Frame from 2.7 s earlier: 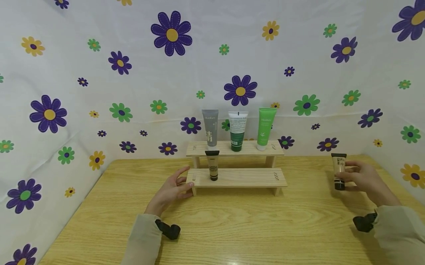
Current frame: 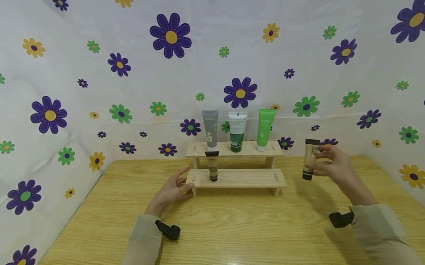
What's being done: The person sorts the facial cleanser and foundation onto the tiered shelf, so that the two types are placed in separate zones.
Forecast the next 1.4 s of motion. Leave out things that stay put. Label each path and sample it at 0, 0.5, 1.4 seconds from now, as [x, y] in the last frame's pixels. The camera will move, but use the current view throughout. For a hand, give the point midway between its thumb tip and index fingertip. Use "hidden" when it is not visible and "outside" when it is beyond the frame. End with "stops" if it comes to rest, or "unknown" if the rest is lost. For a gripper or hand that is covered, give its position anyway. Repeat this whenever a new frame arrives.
beige foundation tube with black cap: [309, 159] [299, 159] hidden
right hand: [310, 156] [300, 155] unknown

